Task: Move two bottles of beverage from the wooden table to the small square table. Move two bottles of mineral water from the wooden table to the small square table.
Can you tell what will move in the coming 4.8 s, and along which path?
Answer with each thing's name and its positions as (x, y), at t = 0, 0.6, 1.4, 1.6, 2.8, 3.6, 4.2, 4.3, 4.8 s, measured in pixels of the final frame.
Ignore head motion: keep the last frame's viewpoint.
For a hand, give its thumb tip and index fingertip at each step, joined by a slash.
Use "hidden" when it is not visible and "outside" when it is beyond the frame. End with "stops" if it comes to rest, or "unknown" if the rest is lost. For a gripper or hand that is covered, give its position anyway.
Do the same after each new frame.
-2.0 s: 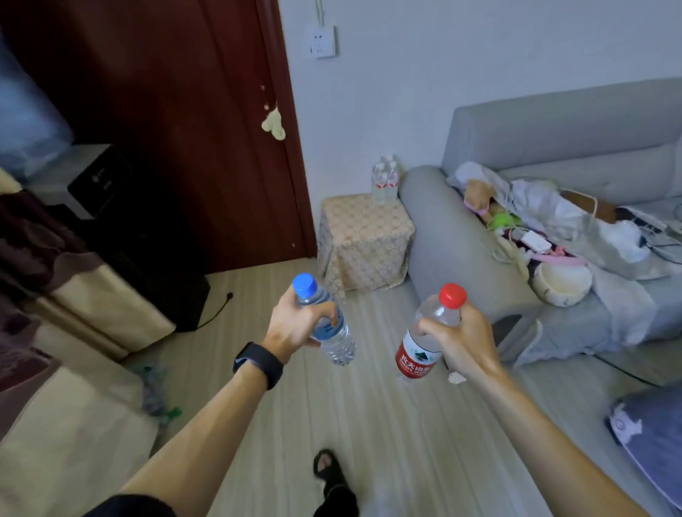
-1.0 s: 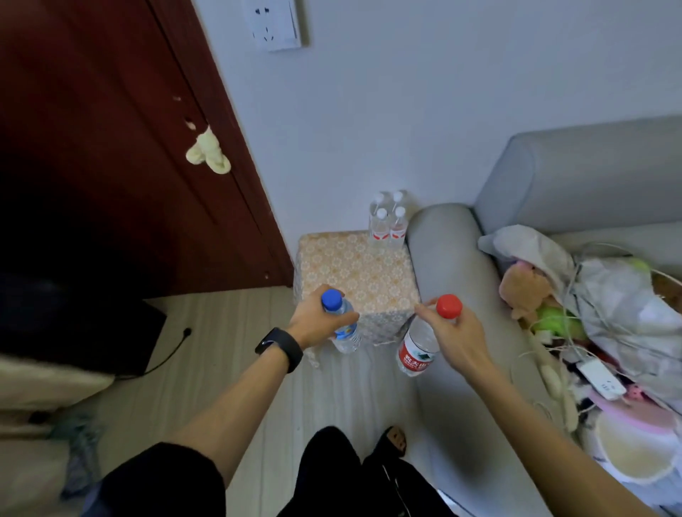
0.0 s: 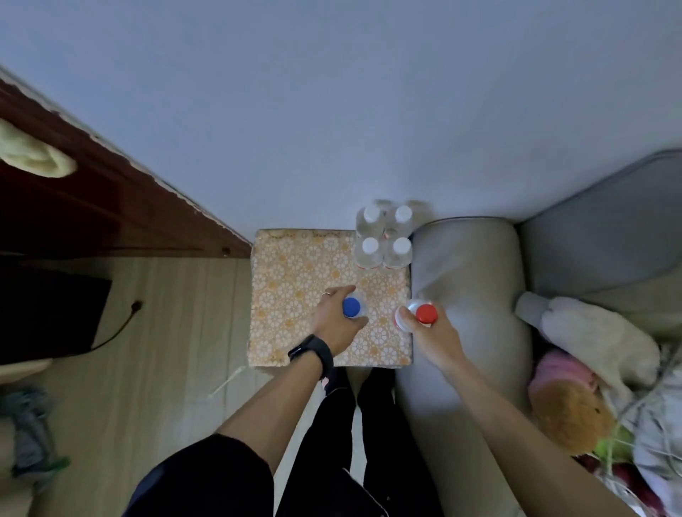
small blue-capped bottle with blue label: (352, 308) (372, 281) (370, 281) (369, 281) (370, 281) (370, 281) (370, 281) (370, 281) hidden
red-capped bottle with red and white label: (417, 316) (404, 285) (401, 283) (400, 282) (400, 286) (397, 283) (397, 283) (397, 283) hidden
left hand: (368, 317)/(355, 286) (389, 285)/(363, 264) (381, 292)/(368, 272) (382, 289)/(367, 273) (378, 290)/(362, 267) (369, 273)/(358, 238) (5, 370)/outside outside unknown
right hand: (398, 307)/(408, 315) (387, 279)/(402, 268) (388, 283)/(396, 271) (388, 280)/(397, 272) (384, 289)/(402, 269) (416, 289)/(418, 264) (136, 287)/(118, 253) outside unknown

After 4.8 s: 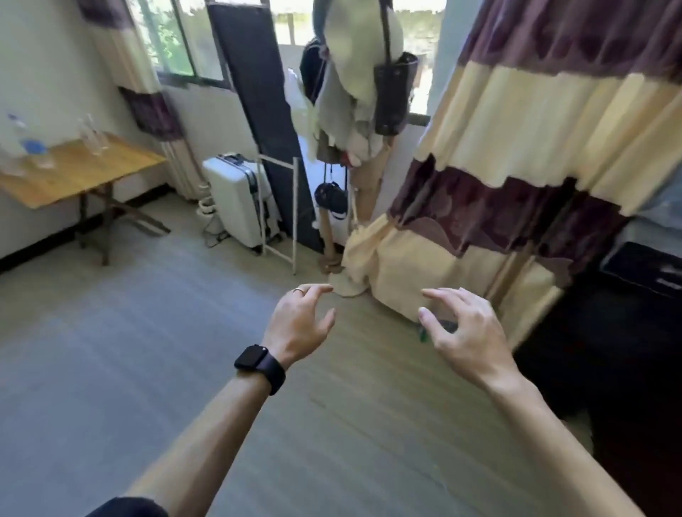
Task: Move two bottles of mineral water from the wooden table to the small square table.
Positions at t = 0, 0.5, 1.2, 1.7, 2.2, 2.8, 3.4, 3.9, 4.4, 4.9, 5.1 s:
small white-capped water bottle: hidden (93, 137) (93, 137) (93, 137) (93, 137) (93, 137) (93, 137) (93, 136) (99, 147) (98, 152) (99, 153)
small white-capped water bottle: hidden (102, 130) (102, 130) (102, 130) (102, 130) (102, 130) (102, 130) (102, 130) (104, 129) (114, 141) (112, 139)
left hand: (333, 312)/(328, 290) (109, 262)/(103, 249) (43, 159)/(30, 151) (20, 123)/(11, 117) (18, 109)/(12, 106) (24, 109)/(21, 109) (63, 106)/(61, 108) (84, 116)/(77, 116) (93, 126)/(86, 125) (94, 129)/(84, 130) (96, 130)/(86, 131)
right hand: (422, 315)/(423, 296) (184, 234)/(188, 220) (115, 134)/(115, 131) (88, 107)/(88, 103) (70, 95)/(70, 92) (62, 98)/(63, 97) (86, 95)/(88, 94) (94, 111)/(104, 114) (92, 122)/(101, 121) (106, 133)/(107, 131) (98, 130)/(105, 127)

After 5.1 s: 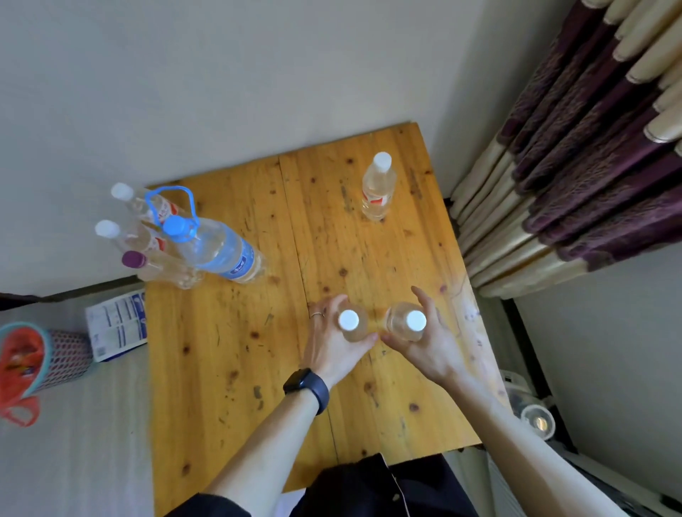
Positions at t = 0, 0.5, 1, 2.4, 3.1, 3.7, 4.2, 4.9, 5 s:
small white-capped water bottle: (352, 321) (358, 313) (366, 361) hidden hidden hidden hidden hidden hidden
small white-capped water bottle: (406, 321) (405, 318) (441, 425) hidden hidden hidden hidden hidden hidden
left hand: (379, 334)/(349, 297) (372, 328)/(361, 304) (384, 389)/(376, 366) unknown
right hand: (383, 335)/(412, 288) (383, 327)/(398, 305) (427, 423)/(448, 407) unknown

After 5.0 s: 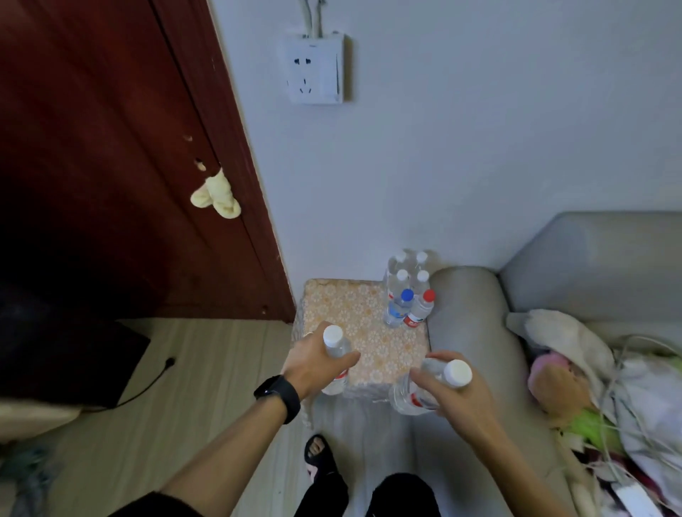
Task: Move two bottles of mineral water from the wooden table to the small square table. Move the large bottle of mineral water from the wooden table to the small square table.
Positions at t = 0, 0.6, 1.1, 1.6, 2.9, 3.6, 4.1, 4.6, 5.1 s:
small white-capped water bottle: (336, 360) (346, 322) (346, 313) (355, 292) (359, 264) (361, 257) (361, 257) hidden hidden
small white-capped water bottle: (428, 386) (386, 322) (373, 317) (374, 295) (377, 261) (381, 258) (381, 258) hidden hidden
left hand: (358, 351)/(339, 340) (364, 320)/(349, 314) (355, 316)/(346, 300) (356, 294)/(353, 286) (359, 270)/(348, 257) (359, 239)/(354, 234) (332, 209)/(327, 200) (196, 348)/(176, 337) unknown
right hand: (411, 376)/(426, 365) (372, 311)/(381, 308) (366, 316)/(372, 307) (374, 290)/(382, 288) (386, 263)/(388, 253) (393, 243)/(393, 239) (419, 216)/(415, 212) (280, 269)/(271, 266) unknown

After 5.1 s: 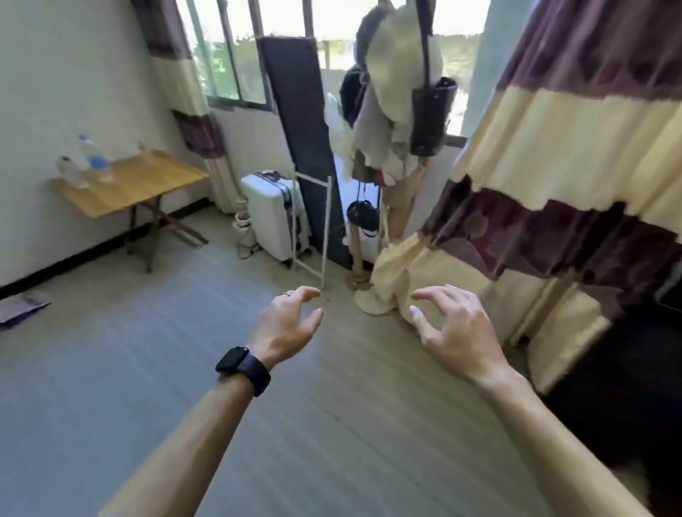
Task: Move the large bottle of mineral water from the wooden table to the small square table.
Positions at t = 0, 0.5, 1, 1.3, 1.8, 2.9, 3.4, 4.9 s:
left hand: (320, 311)/(318, 294) (140, 227)/(136, 217) (116, 166)/(112, 161) (102, 152)/(99, 147) (96, 128)/(96, 125) (90, 124)/(90, 124) (90, 131)/(88, 132) (93, 135)/(95, 136)
right hand: (412, 310)/(412, 301) (206, 194)/(207, 179) (183, 146)/(181, 136) (160, 140)/(159, 133) (141, 122)/(141, 118) (119, 114)/(118, 114) (114, 132)/(114, 135) (107, 154)/(112, 151)

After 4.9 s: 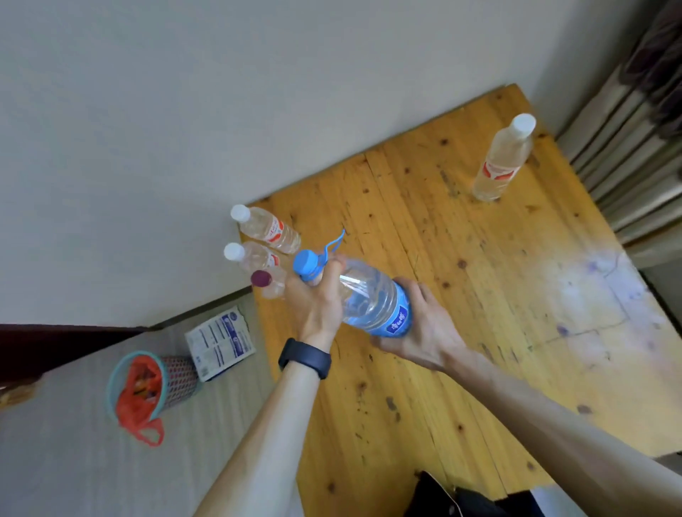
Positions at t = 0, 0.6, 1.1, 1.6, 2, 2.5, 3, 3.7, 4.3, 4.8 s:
large water bottle with blue cap and handle: (360, 297) (527, 435) hidden hidden hidden hidden hidden hidden hidden hidden
left hand: (340, 259)/(347, 262) (551, 411)/(549, 404) unknown
right hand: (375, 339)/(390, 282) outside/(581, 435) unknown

